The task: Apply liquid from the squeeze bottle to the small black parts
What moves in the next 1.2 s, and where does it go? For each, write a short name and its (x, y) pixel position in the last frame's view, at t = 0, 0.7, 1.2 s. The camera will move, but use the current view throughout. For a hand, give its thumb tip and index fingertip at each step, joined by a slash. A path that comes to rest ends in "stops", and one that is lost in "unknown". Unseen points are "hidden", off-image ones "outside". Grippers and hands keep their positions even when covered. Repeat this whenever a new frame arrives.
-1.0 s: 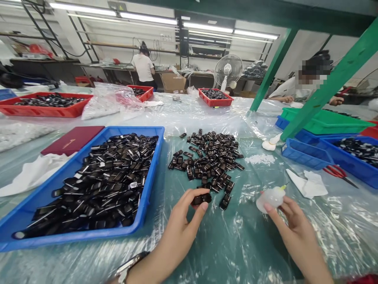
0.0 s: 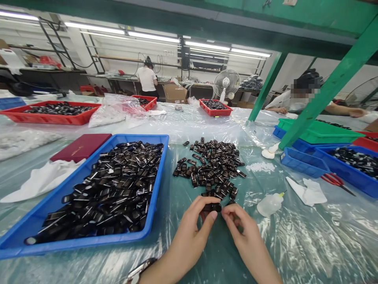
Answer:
small black part: (213, 207) (224, 226) hidden
left hand: (217, 210)/(222, 204) (228, 229)/(240, 223) (185, 189)/(192, 170)
right hand: (225, 211)/(221, 218) (234, 224)/(233, 224) unknown

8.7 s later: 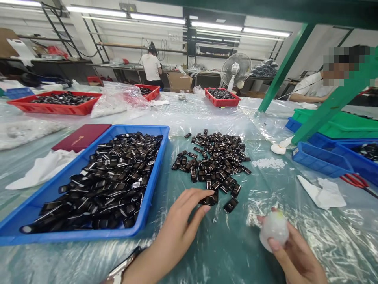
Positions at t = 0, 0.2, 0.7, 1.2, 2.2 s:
translucent squeeze bottle with yellow nozzle: (274, 230) (270, 210) (265, 204) stops
small black part: (209, 200) (208, 202) (210, 208) (215, 217) hidden
left hand: (206, 206)/(216, 195) (207, 208)/(217, 199) (207, 211)/(216, 204) (212, 220)/(226, 214) (162, 172)/(162, 146)
right hand: (270, 230)/(269, 215) (261, 214)/(262, 200) (215, 225)/(213, 217) (233, 219)/(226, 221) (289, 213)/(283, 209)

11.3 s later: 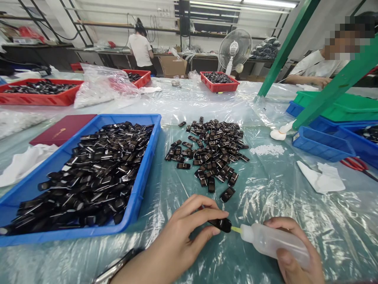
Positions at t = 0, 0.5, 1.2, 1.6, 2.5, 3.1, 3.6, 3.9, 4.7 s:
translucent squeeze bottle with yellow nozzle: hidden (275, 241) (274, 240) (277, 239) (279, 197) stops
small black part: (221, 224) (221, 223) (221, 224) (220, 220) (220, 220) (217, 212) (203, 194) (200, 193) (216, 214)
left hand: (214, 225)/(235, 217) (216, 226)/(235, 214) (216, 218)/(230, 217) (213, 214)/(228, 212) (223, 225)/(231, 223) (221, 219)/(224, 209) (205, 198)/(208, 194) (199, 195)/(205, 190) (209, 217)/(226, 209)

